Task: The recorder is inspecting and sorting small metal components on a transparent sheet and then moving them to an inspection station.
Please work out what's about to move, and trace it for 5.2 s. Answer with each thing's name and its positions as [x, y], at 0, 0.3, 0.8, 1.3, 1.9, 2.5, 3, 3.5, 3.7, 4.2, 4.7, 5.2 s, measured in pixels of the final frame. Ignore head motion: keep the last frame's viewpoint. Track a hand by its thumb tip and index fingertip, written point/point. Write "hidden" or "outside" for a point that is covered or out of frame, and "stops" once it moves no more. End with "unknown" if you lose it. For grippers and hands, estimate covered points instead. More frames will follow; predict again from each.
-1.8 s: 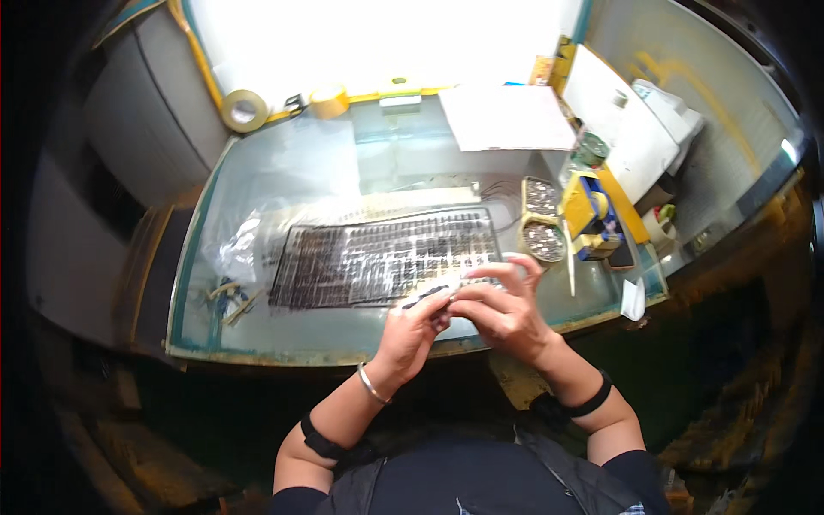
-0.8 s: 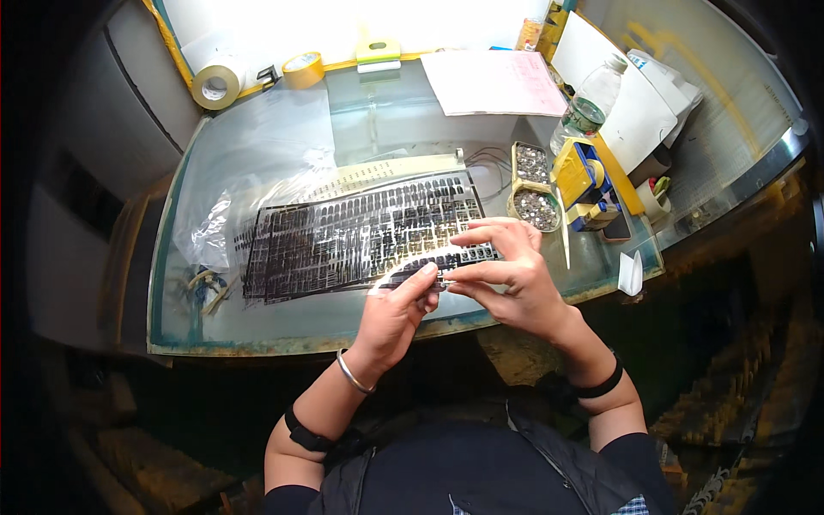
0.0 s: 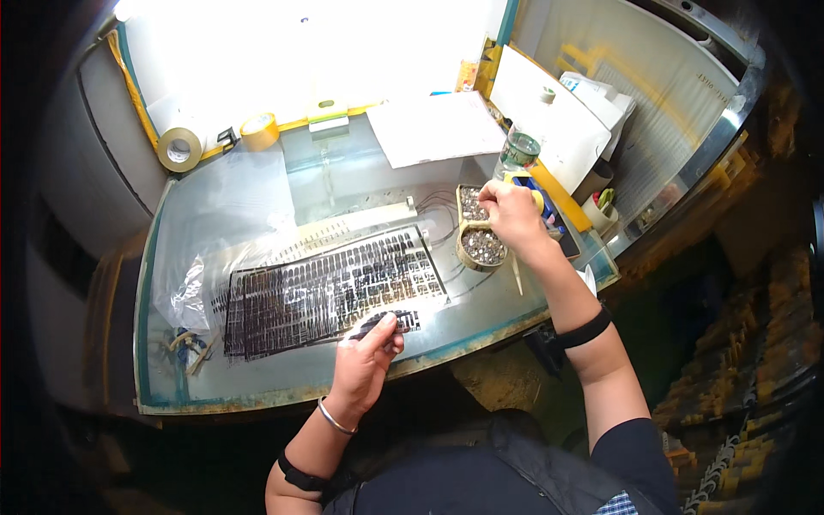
right hand: [489, 204]/[484, 199] [484, 218]/[478, 212] [482, 247]/[483, 241] [488, 242]/[489, 238] [416, 328]/[410, 318] [427, 337]/[413, 333] [559, 216]/[562, 213] [550, 217]/[551, 220] [555, 227]/[556, 221] [457, 307]/[462, 299] [445, 304]/[449, 298] [437, 302]/[440, 287]

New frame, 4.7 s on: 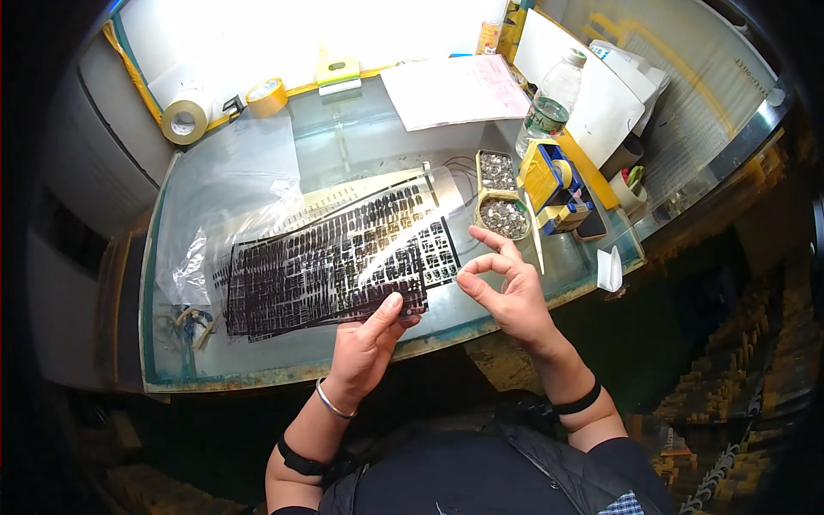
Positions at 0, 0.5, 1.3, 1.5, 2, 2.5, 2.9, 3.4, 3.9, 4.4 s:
small folded white paper: [609, 269] [609, 269] [609, 269] [607, 270] [604, 191] stops
right hand: [459, 283]/[463, 276] [450, 279]/[454, 263] [552, 253]/[562, 237] [599, 277]/[615, 258] [590, 187]/[592, 187] [570, 198]/[575, 201] [585, 209]/[586, 198] [436, 317]/[442, 306] [419, 309]/[426, 301] [477, 268]/[485, 267]

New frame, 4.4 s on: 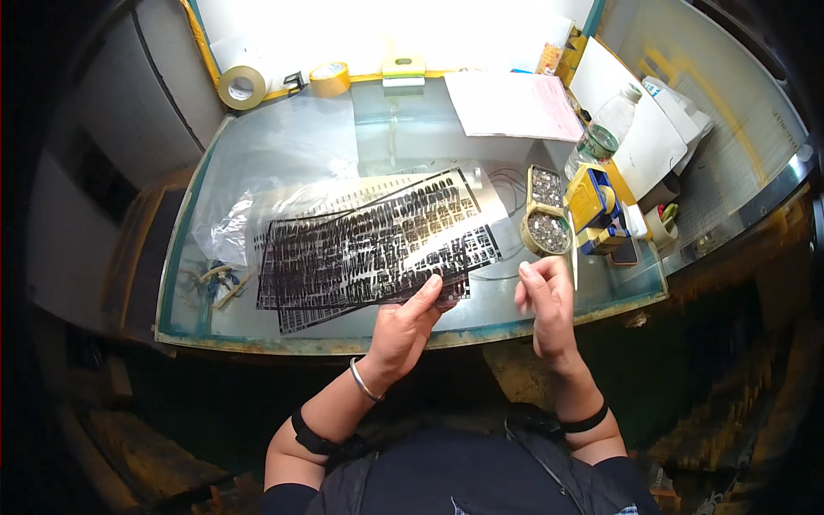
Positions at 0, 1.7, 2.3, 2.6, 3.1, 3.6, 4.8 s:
transparent film sheets with black grid pattern: [379, 248] [431, 208] [422, 213] [424, 212] [425, 213] [423, 214] [442, 214]
right hand: [521, 271]/[526, 272] [491, 272]/[484, 259] [546, 233]/[550, 230] [550, 232]/[550, 229] [555, 229]/[555, 225] [532, 243]/[533, 236] [497, 272]/[491, 268]

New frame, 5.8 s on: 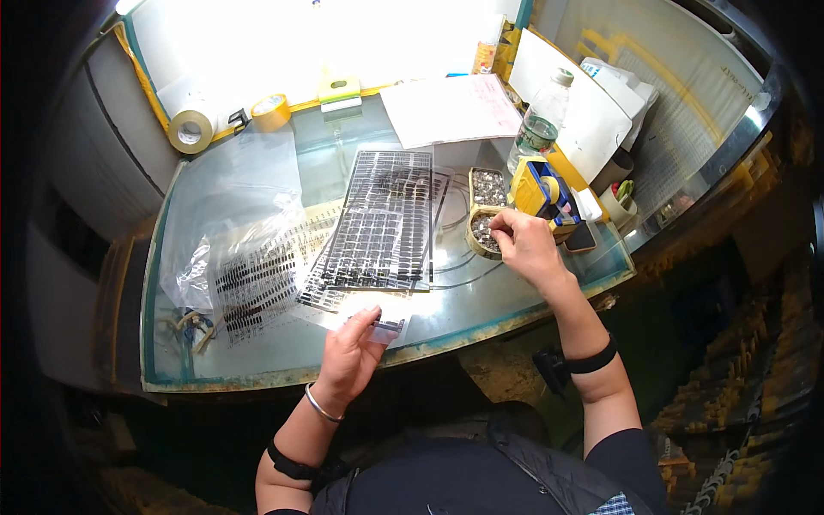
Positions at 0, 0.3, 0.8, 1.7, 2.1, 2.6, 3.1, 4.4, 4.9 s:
right hand: [495, 232]/[496, 229] [497, 231]/[494, 225] [418, 314]/[415, 307] [426, 331]/[412, 322] [422, 330]/[412, 324] [432, 325]/[428, 284] [564, 214]/[569, 219] [440, 278]/[439, 274] [438, 279]/[437, 276]

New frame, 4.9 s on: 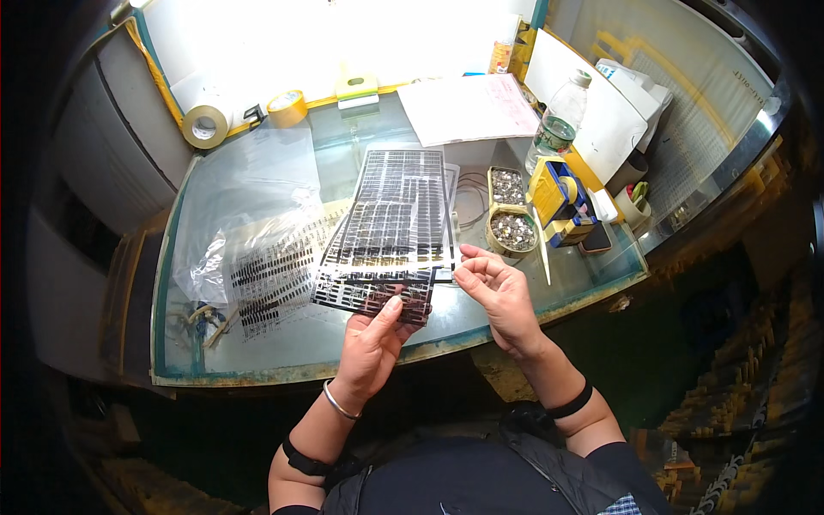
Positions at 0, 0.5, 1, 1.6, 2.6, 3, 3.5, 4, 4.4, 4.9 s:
transparent film sheets with black grid pattern: [393, 232] [391, 233] [390, 233] [396, 224] [387, 232] [383, 231] [372, 233] [372, 228] [340, 299] [348, 249]
left hand: [392, 301]/[404, 286] [394, 303]/[405, 287] [396, 304]/[405, 287] [390, 304]/[399, 288] [394, 297]/[405, 286] [395, 295]/[408, 285] [389, 296]/[400, 280] [381, 296]/[393, 283] [228, 366]/[258, 325] [332, 321]/[373, 289]
right hand: [458, 276]/[456, 273] [463, 265]/[458, 270] [517, 227]/[504, 238] [582, 205]/[585, 209] [441, 315]/[445, 307] [433, 315]/[436, 308] [456, 293]/[461, 293] [414, 304]/[417, 331] [499, 237]/[454, 246] [459, 269]/[445, 253]

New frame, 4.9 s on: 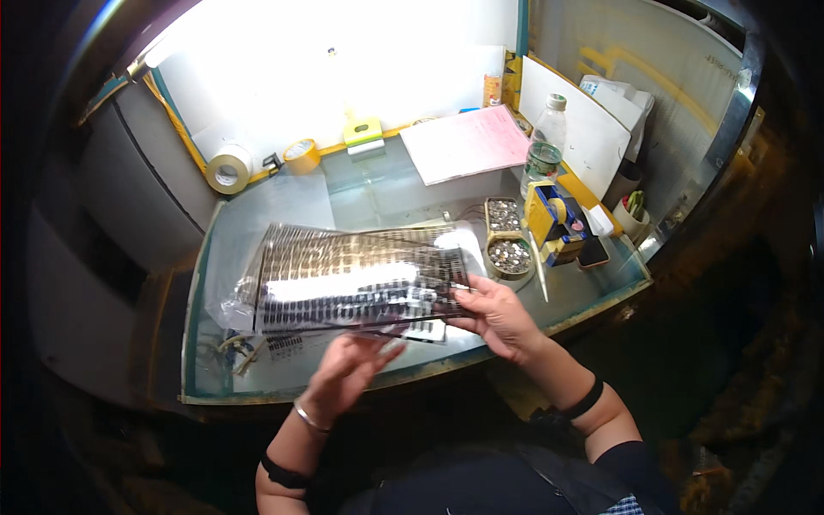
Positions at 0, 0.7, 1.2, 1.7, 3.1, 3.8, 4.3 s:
transparent film sheets with black grid pattern: [360, 281] [365, 298] [363, 301] stops
left hand: [346, 339]/[382, 314] [415, 325]/[425, 313] stops
right hand: [459, 292]/[447, 280] [513, 260]/[516, 255] [517, 255]/[514, 251] [519, 252]/[515, 247] [459, 311]/[447, 305] [459, 305]/[454, 297] [454, 326]/[451, 318]

